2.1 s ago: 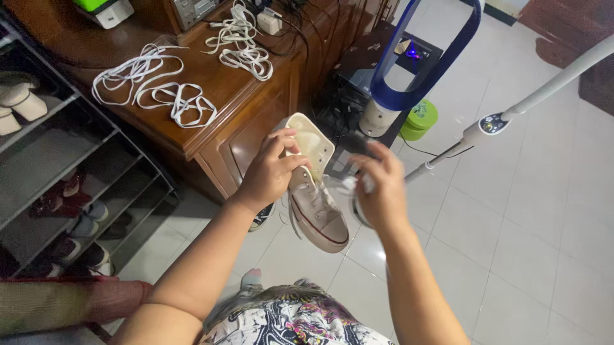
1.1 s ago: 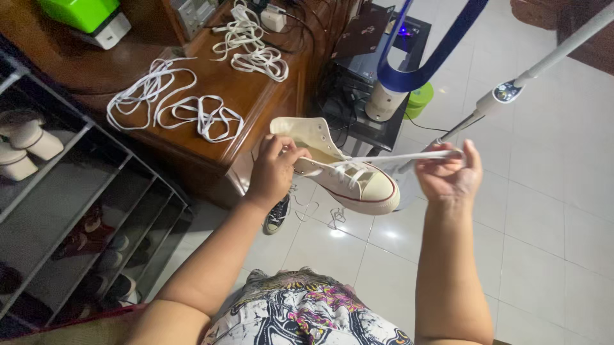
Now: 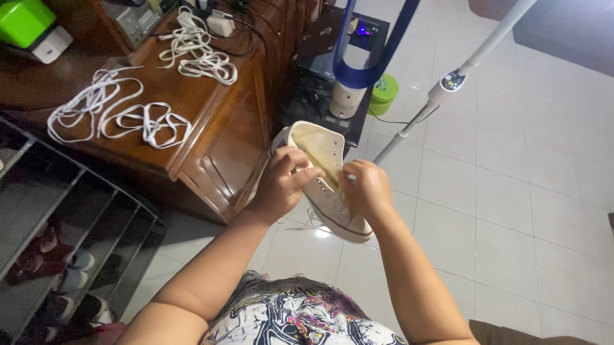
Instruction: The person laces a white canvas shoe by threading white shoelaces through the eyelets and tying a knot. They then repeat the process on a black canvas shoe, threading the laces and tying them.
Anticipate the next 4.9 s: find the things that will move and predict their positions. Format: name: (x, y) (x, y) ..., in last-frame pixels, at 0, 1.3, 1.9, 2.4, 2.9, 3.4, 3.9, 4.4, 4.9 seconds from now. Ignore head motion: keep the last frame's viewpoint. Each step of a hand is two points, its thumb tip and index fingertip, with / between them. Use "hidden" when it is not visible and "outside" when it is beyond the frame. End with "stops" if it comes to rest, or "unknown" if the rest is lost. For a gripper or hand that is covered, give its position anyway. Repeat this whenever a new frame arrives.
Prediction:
white canvas high-top shoe with red stripe: (324, 184) (375, 185) (343, 178) (315, 158) (314, 173) (339, 181) (360, 186) (361, 188) (352, 179)
white shoelace: (341, 196) (370, 165) (342, 156) (327, 148) (339, 157) (352, 163) (368, 168) (371, 170) (380, 164)
left hand: (306, 178)/(322, 173) (365, 175)/(355, 182) (333, 163)/(323, 171) (304, 150)/(295, 154) (306, 162)/(295, 166) (335, 168)/(325, 170) (351, 165)/(341, 169) (355, 171)/(345, 177) (341, 160)/(333, 166)
right hand: (341, 173)/(345, 174) (375, 178)/(378, 171) (352, 168)/(354, 161) (342, 156)/(344, 148) (420, 120)/(411, 125) (349, 172)/(353, 168) (368, 179)/(371, 179) (387, 188)/(383, 187) (421, 163)/(409, 167)

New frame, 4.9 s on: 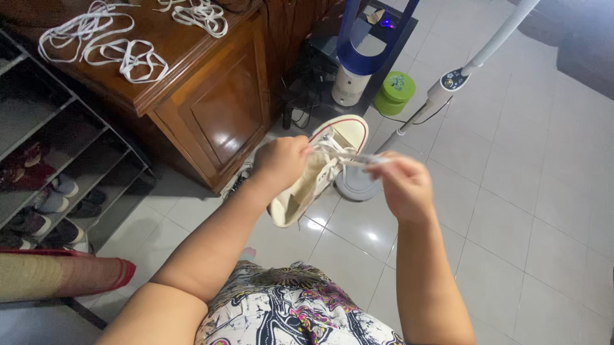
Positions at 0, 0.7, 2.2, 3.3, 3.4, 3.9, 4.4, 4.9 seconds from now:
white canvas high-top shoe with red stripe: (319, 170) (310, 159) (321, 155) (323, 164) (320, 161) (297, 146) (288, 139) (285, 135)
white shoelace: (341, 156) (327, 133) (332, 181) (319, 185) (321, 173) (318, 167) (312, 149) (289, 163)
left hand: (310, 148)/(303, 153) (301, 133)/(291, 140) (334, 169)/(335, 160) (306, 166)/(308, 167) (301, 164)/(304, 165) (274, 147)/(279, 146) (264, 135)/(268, 134) (267, 134)/(271, 133)
right hand: (382, 162)/(370, 165) (339, 143)/(342, 139) (350, 176)/(358, 176) (343, 178)/(338, 160) (345, 167)/(344, 161) (388, 165)/(396, 171) (333, 141)/(334, 137) (305, 164)/(305, 153)

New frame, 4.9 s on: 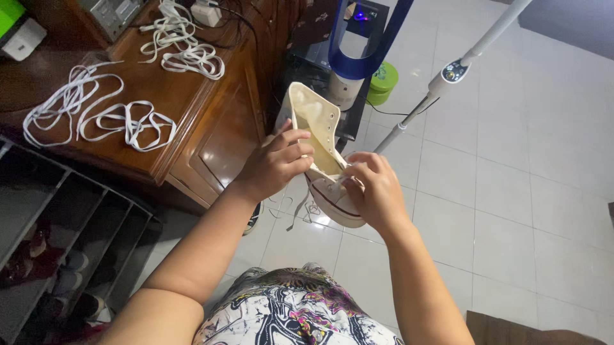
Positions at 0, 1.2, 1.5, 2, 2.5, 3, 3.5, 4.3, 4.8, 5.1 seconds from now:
white canvas high-top shoe with red stripe: (322, 161) (356, 174) (350, 184) (340, 179) (345, 178) (314, 173) (310, 177) (331, 186) (346, 183) (334, 186)
white shoelace: (331, 187) (377, 168) (360, 175) (372, 152) (349, 159) (357, 141) (325, 154) (346, 157) (381, 156) (401, 162)
left hand: (304, 164)/(309, 162) (355, 151)/(357, 156) (340, 165)/(336, 165) (331, 160)/(323, 164) (337, 167)/(332, 167) (307, 151)/(302, 154) (309, 157)/(304, 157) (331, 164)/(326, 165) (334, 165)/(327, 169) (316, 167)/(312, 172)
right hand: (346, 184)/(345, 175) (398, 188)/(390, 177) (378, 192)/(375, 182) (408, 153)/(418, 134) (367, 180)/(350, 175) (396, 145)/(396, 131) (347, 160)/(349, 155) (364, 171)/(364, 167) (441, 149)/(434, 152) (517, 137)/(497, 162)

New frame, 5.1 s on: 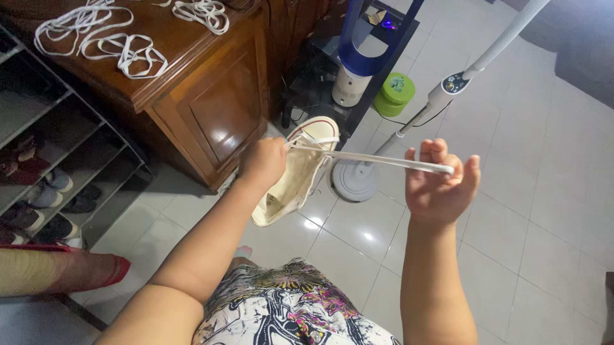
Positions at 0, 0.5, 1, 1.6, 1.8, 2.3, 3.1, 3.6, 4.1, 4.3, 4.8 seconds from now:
white canvas high-top shoe with red stripe: (299, 171) (321, 179) (303, 158) (301, 154) (301, 153) (286, 147) (290, 172) (290, 175) (279, 165) (272, 153) (216, 139)
white shoelace: (360, 157) (336, 141) (328, 137) (317, 145) (316, 142) (345, 155) (395, 165) (319, 176) (401, 135) (322, 178) (323, 140)
left hand: (287, 146)/(282, 151) (317, 149)/(313, 149) (296, 133)/(289, 138) (292, 139)/(294, 128) (285, 128)/(291, 125) (265, 128)/(272, 122) (268, 156)/(272, 150) (273, 156)/(278, 152) (266, 148)/(268, 142) (265, 135)/(260, 126) (204, 118)/(213, 96)
right hand: (477, 160)/(448, 178) (336, 169)/(343, 155) (338, 149)/(351, 143) (330, 143)/(327, 147) (346, 138)/(349, 143) (390, 140)/(402, 139) (496, 150)/(479, 155) (324, 165)/(337, 145) (446, 119)/(435, 131) (326, 158)/(337, 154) (380, 108)/(377, 110)

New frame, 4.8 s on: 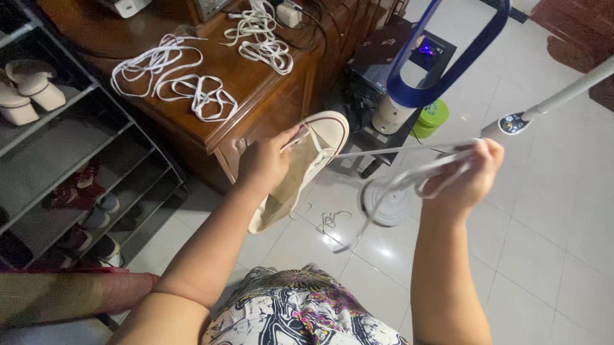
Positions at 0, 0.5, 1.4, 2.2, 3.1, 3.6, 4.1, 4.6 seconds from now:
white canvas high-top shoe with red stripe: (299, 168) (265, 163) (146, 160) (135, 142) (315, 167) (441, 261) outside outside
white shoelace: (413, 172) (300, 175) (210, 15) (190, 110) (182, 76) hidden hidden hidden
left hand: (290, 148)/(298, 128) (254, 141)/(254, 116) (128, 143)/(111, 126) (115, 133)/(91, 120) (308, 154)/(306, 124) (459, 240)/(492, 233) (609, 337)/outside outside
right hand: (476, 147)/(471, 148) (295, 158)/(305, 155) outside (192, 108)/(176, 77) (311, 194)/(309, 182) (585, 281)/(584, 277) outside outside

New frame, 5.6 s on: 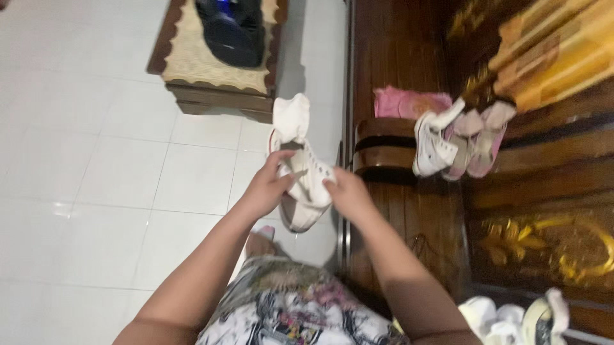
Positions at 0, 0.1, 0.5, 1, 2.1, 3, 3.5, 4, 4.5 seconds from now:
white canvas high-top shoe with red stripe: (300, 172) (299, 166) (314, 120) (343, 95) (319, 60) hidden hidden hidden hidden
left hand: (291, 177)/(292, 154) (293, 162)/(299, 147) (311, 119)/(320, 111) (338, 106)/(342, 93) (358, 158)/(390, 110) outside outside outside outside
right hand: (325, 179)/(325, 174) (323, 165)/(322, 160) (355, 125)/(370, 112) (389, 108)/(402, 102) (291, 219)/(284, 225) outside outside outside outside

